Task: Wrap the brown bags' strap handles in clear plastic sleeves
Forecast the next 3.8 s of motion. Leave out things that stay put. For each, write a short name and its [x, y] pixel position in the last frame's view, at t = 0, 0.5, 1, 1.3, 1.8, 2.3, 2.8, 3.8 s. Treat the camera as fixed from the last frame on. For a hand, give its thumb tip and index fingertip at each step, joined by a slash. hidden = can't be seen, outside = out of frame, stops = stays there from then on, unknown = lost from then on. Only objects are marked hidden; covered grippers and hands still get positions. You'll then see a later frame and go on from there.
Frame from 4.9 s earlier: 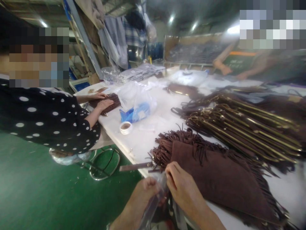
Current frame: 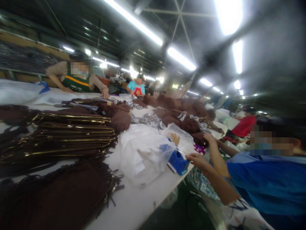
right hand: [189, 151]/[190, 152] [188, 169]/[191, 174] unknown

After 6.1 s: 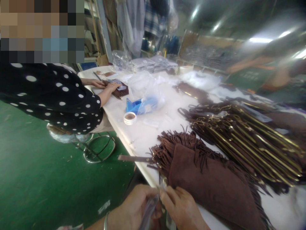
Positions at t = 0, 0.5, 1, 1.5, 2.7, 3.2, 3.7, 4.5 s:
brown fringed suede bag: [210, 180] [210, 180] [210, 180] [210, 180] [261, 199] outside outside outside
clear plastic strap sleeve: [150, 210] [142, 215] [148, 207] [157, 210] hidden hidden hidden hidden
brown fringed suede bag: hidden hidden hidden hidden hidden [241, 183] [241, 183] [219, 186]
left hand: [162, 193]/[163, 198] [160, 200]/[159, 201] [162, 191]/[162, 198] [177, 195]/[176, 204] unknown
right hand: [170, 195]/[160, 194] [169, 196]/[160, 193] [173, 202]/[168, 181] [210, 216]/[196, 211] outside unknown

